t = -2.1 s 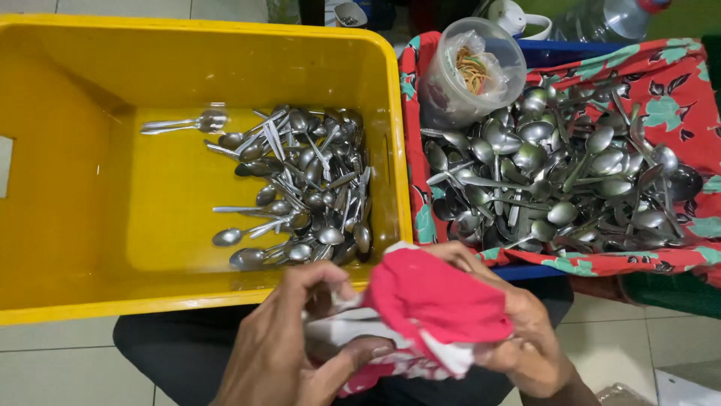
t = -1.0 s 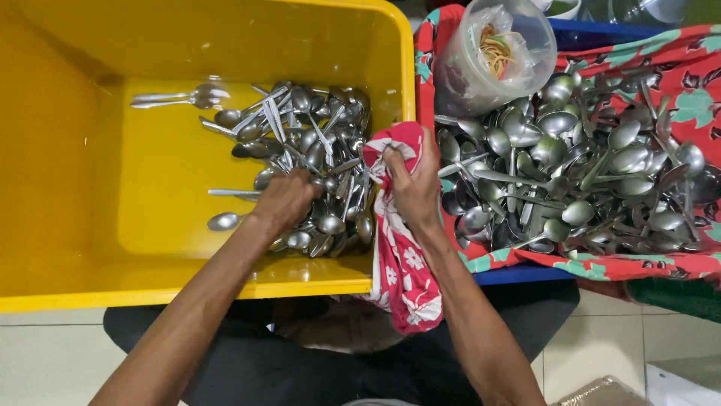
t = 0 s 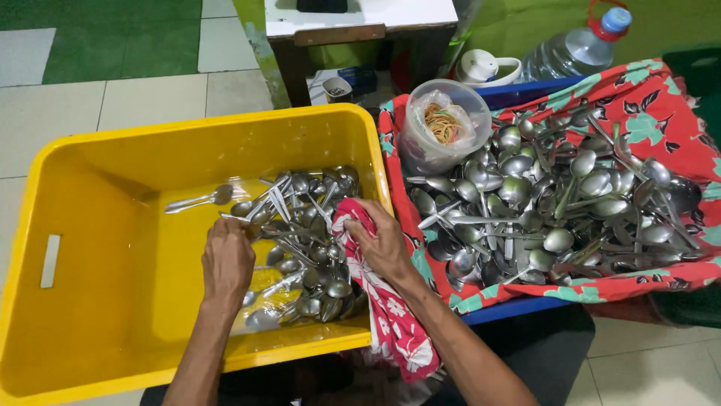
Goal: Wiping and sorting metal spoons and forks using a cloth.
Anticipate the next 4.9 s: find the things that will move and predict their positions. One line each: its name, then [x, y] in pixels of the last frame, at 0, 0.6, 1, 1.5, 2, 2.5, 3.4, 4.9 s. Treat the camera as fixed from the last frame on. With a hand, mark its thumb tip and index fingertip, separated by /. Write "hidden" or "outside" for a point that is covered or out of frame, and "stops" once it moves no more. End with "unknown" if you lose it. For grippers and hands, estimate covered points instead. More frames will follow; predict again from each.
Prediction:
red and white floral cloth: [383, 295] [369, 294] [372, 294] [364, 276] [355, 269] [355, 293] [363, 278] [364, 300]
bunch of metal spoons: [242, 221] [265, 242] [276, 249] [269, 232] [265, 242] [272, 230] [341, 180] [290, 244]
left hand: [242, 235]/[242, 231] [252, 248]/[259, 245] [263, 246]/[271, 243] [231, 253]/[234, 252] [221, 232]/[227, 236] [249, 205]/[257, 210] [380, 307]/[358, 273] [284, 263]/[301, 266]
right hand: [347, 225]/[346, 202] [282, 232]/[270, 213] [286, 230]/[273, 214] [324, 192]/[320, 181] [330, 206]/[314, 193] [296, 241]/[292, 249] [340, 177]/[339, 187] [299, 215]/[301, 217]

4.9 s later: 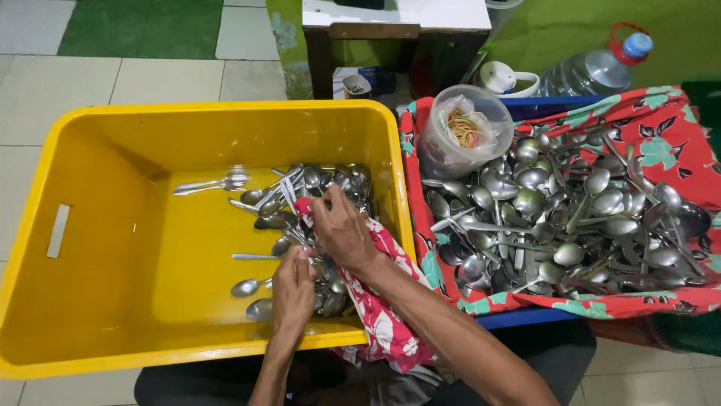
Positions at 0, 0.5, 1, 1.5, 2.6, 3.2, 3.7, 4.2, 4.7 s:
red and white floral cloth: [377, 295] [381, 302] [377, 297] [375, 288] [385, 294] [372, 289] [380, 297] [364, 280] [379, 295]
bunch of metal spoons: [306, 235] [299, 250] [303, 244] [303, 233] [296, 252] [307, 242] [299, 243] [297, 231] [332, 235]
left hand: [300, 253]/[316, 257] [294, 261]/[305, 263] [296, 263]/[311, 264] [293, 265]/[308, 258] [292, 269]/[301, 273] [304, 266]/[303, 263] [296, 260]/[314, 263] [294, 260]/[313, 267] [315, 232]/[326, 223]
right hand: [316, 207]/[318, 208] [303, 236]/[303, 234] [313, 216]/[311, 216] [324, 201]/[320, 193] [301, 240]/[295, 235] [312, 219]/[309, 214] [313, 216]/[310, 208] [343, 194]/[330, 198] [318, 195]/[326, 216]

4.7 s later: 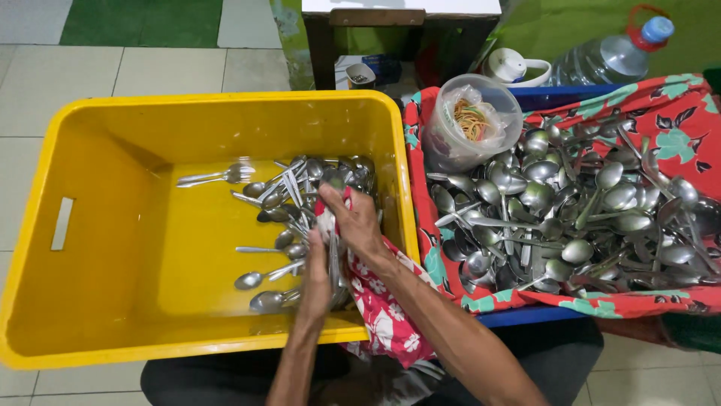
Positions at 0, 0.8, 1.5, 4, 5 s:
red and white floral cloth: [381, 293] [371, 298] [377, 297] [433, 383] [460, 298]
bunch of metal spoons: [333, 231] [315, 257] [314, 267] hidden [332, 331]
left hand: [316, 229]/[327, 219] [275, 197]/[301, 195] [269, 203]/[289, 197] [420, 392]/[423, 396] [312, 238]/[349, 227]
right hand: [320, 191]/[327, 212] [310, 242]/[313, 247] [307, 227]/[295, 205] [454, 399]/[441, 389] [508, 294]/[526, 261]

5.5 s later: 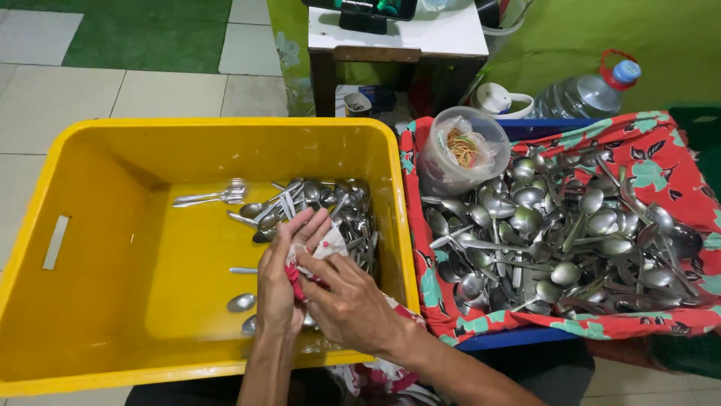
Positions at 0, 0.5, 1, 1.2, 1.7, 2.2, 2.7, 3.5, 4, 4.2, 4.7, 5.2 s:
red and white floral cloth: [349, 304] [358, 322] [367, 310] [358, 324] [362, 331] [391, 317] [382, 311] [380, 312] [389, 318] [388, 325] [383, 315] [377, 319]
bunch of metal spoons: [306, 282] [299, 269] [343, 295] [333, 281] [330, 280] [298, 247] [330, 255] [330, 262] [311, 258] [316, 273] [323, 268] [338, 291]
left hand: [282, 230]/[309, 211] [274, 217]/[294, 209] [314, 224]/[338, 212] [329, 224]/[338, 210] [302, 209]/[309, 187] [307, 248]/[330, 241] [329, 269]/[342, 289] [323, 281]/[339, 293] [313, 286]/[320, 291] [318, 290]/[327, 299] [316, 294]/[314, 270] [299, 236]/[316, 223]
right hand: [309, 297]/[305, 287] [325, 301]/[308, 277] [354, 271]/[351, 293] [338, 289]/[324, 270] [355, 318]/[347, 322] [404, 286]/[364, 284] [343, 250]/[343, 244] [325, 262]/[315, 244] [344, 233]/[336, 216] [329, 244]/[316, 233] [327, 234]/[329, 219] [311, 261]/[319, 265]

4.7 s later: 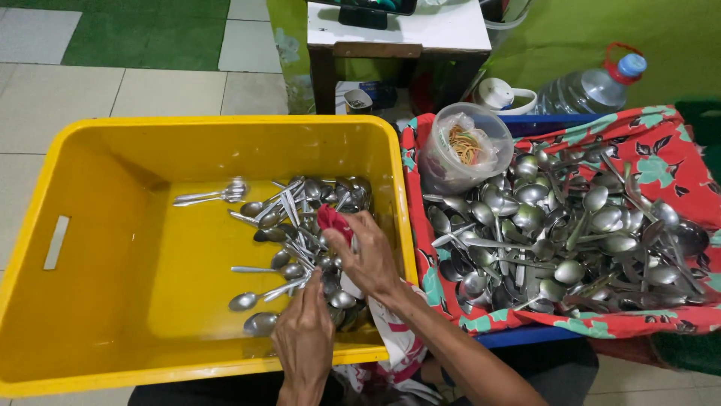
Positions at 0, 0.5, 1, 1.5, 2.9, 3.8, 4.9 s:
bunch of metal spoons: [324, 268] [339, 292] [294, 268] [235, 245] hidden hidden hidden
bunch of metal spoons: hidden hidden hidden hidden [289, 209] [337, 215] [334, 215]
left hand: [318, 294]/[316, 270] [300, 236]/[317, 223] [260, 229]/[293, 220] [188, 230]/[206, 223] [281, 197]/[288, 192] [323, 234]/[322, 235] [322, 226]/[329, 219]
right hand: [328, 234]/[330, 219] [313, 261]/[320, 265] [304, 275]/[299, 258] [312, 308]/[322, 304] [334, 310]/[330, 310] [319, 314]/[318, 304] [315, 330]/[318, 312]

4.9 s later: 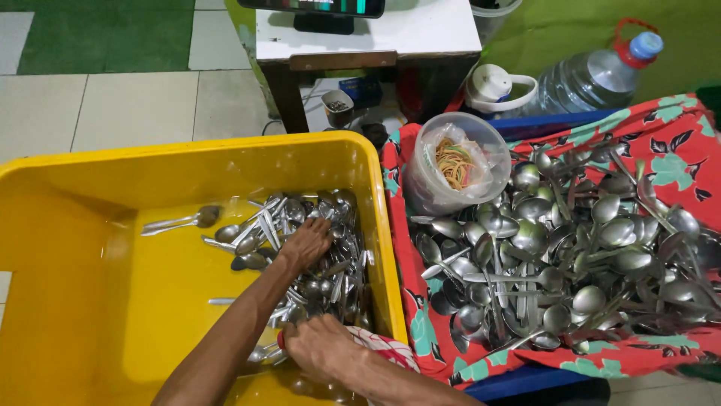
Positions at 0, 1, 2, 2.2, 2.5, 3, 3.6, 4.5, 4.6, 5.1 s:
red and white floral cloth: [370, 350] [371, 350] [369, 371] [351, 346] [363, 323] [374, 354] [379, 352] [376, 353] [376, 349] [377, 362]
bunch of metal spoons: [323, 229] [245, 236] [272, 285] [268, 273] [276, 278] [281, 288] [280, 288] [286, 283] [278, 278] [277, 283]
left hand: [310, 241]/[318, 233] [257, 255]/[245, 236] [256, 280]/[268, 278] [255, 303]/[269, 297] [264, 300]/[281, 307] [280, 311]/[292, 321] [277, 304]/[289, 311] [281, 309]/[296, 319] [279, 304]/[293, 313] [269, 304]/[288, 313]
right hand: [300, 372]/[304, 350] [312, 350]/[313, 349] [283, 335]/[288, 337] [320, 289]/[310, 266] [309, 233]/[309, 209] [295, 252]/[286, 240] [293, 267]/[289, 262] [300, 251]/[298, 240] [287, 274]/[285, 264] [289, 264]/[279, 249]

